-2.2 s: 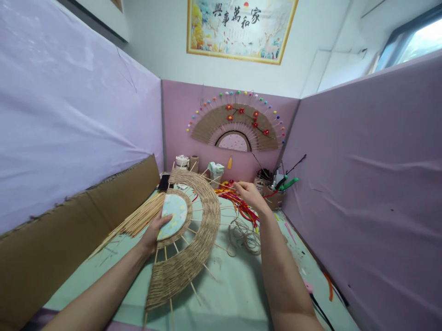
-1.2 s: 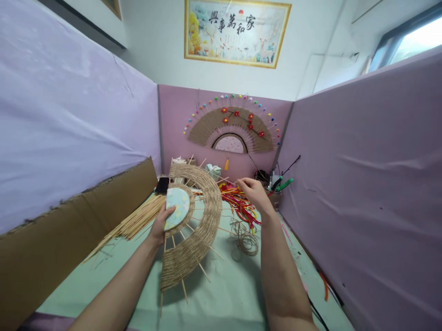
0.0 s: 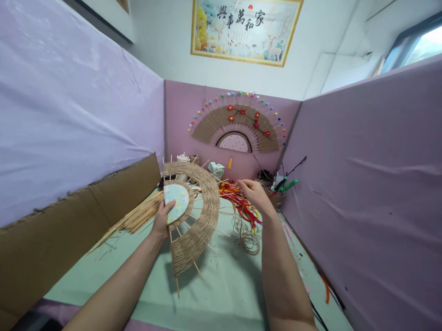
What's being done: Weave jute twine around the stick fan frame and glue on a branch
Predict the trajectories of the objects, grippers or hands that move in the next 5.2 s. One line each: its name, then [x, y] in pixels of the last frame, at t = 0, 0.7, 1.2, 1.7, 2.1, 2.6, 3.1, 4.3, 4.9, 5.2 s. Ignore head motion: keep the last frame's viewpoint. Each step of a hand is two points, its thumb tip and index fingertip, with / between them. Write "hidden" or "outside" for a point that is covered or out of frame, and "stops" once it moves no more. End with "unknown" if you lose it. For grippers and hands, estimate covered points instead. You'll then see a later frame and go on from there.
woven jute and stick fan frame: [192, 206] [197, 206] [198, 208] [197, 208] [200, 206] [195, 201] [194, 199] [192, 198] [191, 197] [192, 183]
loose jute twine: [247, 234] [244, 233] [240, 237] [238, 237] [241, 237] [242, 237] [244, 237] [227, 243] [234, 241] [239, 236]
left hand: [176, 201]/[174, 194] [181, 203]/[178, 196] [181, 203]/[179, 198] [181, 203]/[179, 197] [187, 212]/[193, 205] [184, 210]/[190, 202] [185, 209]/[189, 201] [182, 207]/[185, 197] [183, 207]/[186, 199] [188, 195]/[188, 186]
right hand: [238, 181]/[237, 191] [243, 205]/[237, 208] [242, 210]/[228, 210] [232, 215]/[227, 209] [236, 212]/[231, 207] [238, 209]/[235, 213] [240, 212]/[240, 218] [223, 230]/[219, 232] [229, 234]/[225, 235] [238, 225]/[235, 227]

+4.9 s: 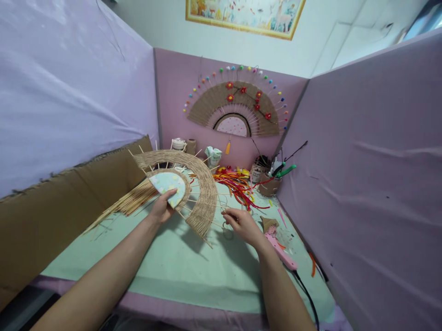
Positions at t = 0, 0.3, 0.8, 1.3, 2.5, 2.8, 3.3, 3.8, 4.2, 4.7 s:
woven jute and stick fan frame: [186, 181] [186, 167] [182, 158] [183, 162] [191, 173] [195, 179] [199, 196] [198, 194] stops
loose jute twine: [228, 223] [234, 218] [235, 218] [228, 217] [234, 223] [238, 218] [240, 218] [233, 217] [229, 225] [236, 221]
left hand: [178, 191]/[180, 183] [182, 179]/[182, 170] [185, 173]/[184, 165] [183, 174]/[181, 166] [183, 178]/[185, 171] [183, 181]/[192, 177] [184, 196]/[196, 192] [187, 194]/[194, 190] [185, 194]/[191, 189] unknown
right hand: [224, 216]/[220, 218] [233, 209]/[230, 210] [233, 208]/[228, 210] [224, 214]/[218, 216] [231, 209]/[230, 216] [244, 199]/[244, 208] [249, 198]/[248, 206] [237, 206]/[234, 207] [241, 202]/[232, 200] [214, 237]/[211, 238]

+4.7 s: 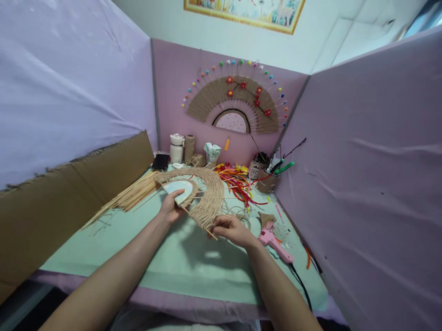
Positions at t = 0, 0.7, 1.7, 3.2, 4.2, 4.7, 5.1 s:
right hand: [213, 231]/[210, 233] [226, 209]/[227, 213] [240, 203]/[243, 200] [232, 204]/[229, 206] [234, 206]/[234, 208] [229, 210]/[227, 212] [228, 207]/[228, 212]

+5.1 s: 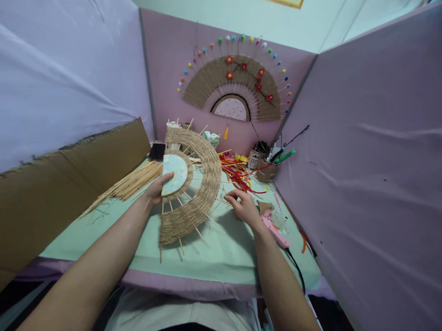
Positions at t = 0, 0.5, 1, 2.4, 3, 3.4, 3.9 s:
woven jute and stick fan frame: [191, 182] [192, 185] [193, 188] [193, 198] [193, 203] [181, 213] [183, 216]
loose jute twine: [229, 202] [231, 203] [237, 205] [239, 206] [241, 204] [239, 203] [238, 203]
left hand: [175, 176]/[181, 173] [177, 179]/[182, 174] [179, 181]/[185, 177] [182, 188]/[186, 187] [182, 192]/[184, 193] [169, 201]/[170, 201] [171, 204]/[174, 203]
right hand: [226, 196]/[226, 200] [228, 193]/[230, 198] [238, 187]/[236, 188] [238, 186]/[239, 192] [247, 184]/[245, 185] [238, 178]/[236, 179] [233, 183]/[233, 187]

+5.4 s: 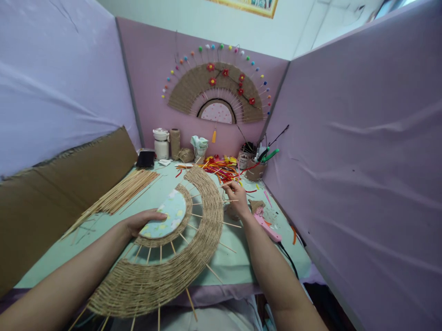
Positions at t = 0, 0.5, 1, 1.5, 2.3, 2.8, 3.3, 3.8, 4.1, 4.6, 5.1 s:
woven jute and stick fan frame: [181, 231] [181, 237] [184, 242] [185, 242] [180, 238] [181, 240] [183, 239] [182, 235] [186, 227] [189, 232] [188, 238]
loose jute twine: [230, 204] [231, 201] [233, 193] [229, 190] [211, 169] [212, 162] [208, 160] [209, 168] [212, 170] [214, 180] [208, 181]
left hand: [168, 220]/[174, 216] [167, 224]/[173, 222] [169, 228]/[178, 226] [169, 229]/[178, 228] [158, 228]/[170, 226] [161, 229]/[174, 224] [161, 230]/[175, 226] [163, 225]/[175, 222] [171, 219]/[178, 218] [180, 218]/[184, 212] unknown
right hand: [224, 185]/[222, 189] [233, 180]/[232, 181] [237, 179]/[235, 180] [226, 185]/[225, 187] [207, 166]/[210, 169] [212, 157]/[211, 159] [208, 154]/[208, 154] [201, 172]/[205, 173] [212, 167]/[214, 171] [216, 178]/[215, 181] [214, 181]/[215, 185]

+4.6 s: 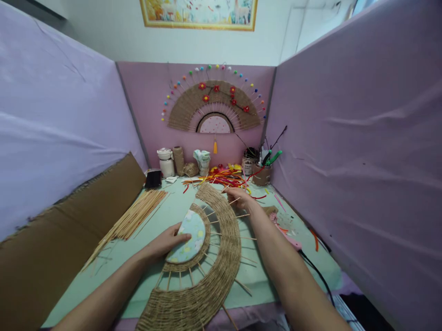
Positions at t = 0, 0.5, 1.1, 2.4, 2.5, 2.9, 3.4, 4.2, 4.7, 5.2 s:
woven jute and stick fan frame: [204, 250] [203, 256] [203, 263] [201, 264] [202, 265] [201, 265] [197, 265] stops
loose jute twine: [222, 191] [216, 193] [212, 192] [209, 191] [209, 192] [213, 193] [219, 197] [229, 206] [229, 209] [229, 209]
right hand: [223, 189]/[223, 192] [221, 192]/[223, 196] [217, 189]/[219, 191] [222, 186]/[219, 198] [221, 187]/[218, 199] [222, 186]/[218, 199] [224, 185]/[217, 199] [232, 183]/[226, 189] [229, 188]/[226, 197] [226, 191]/[225, 202]

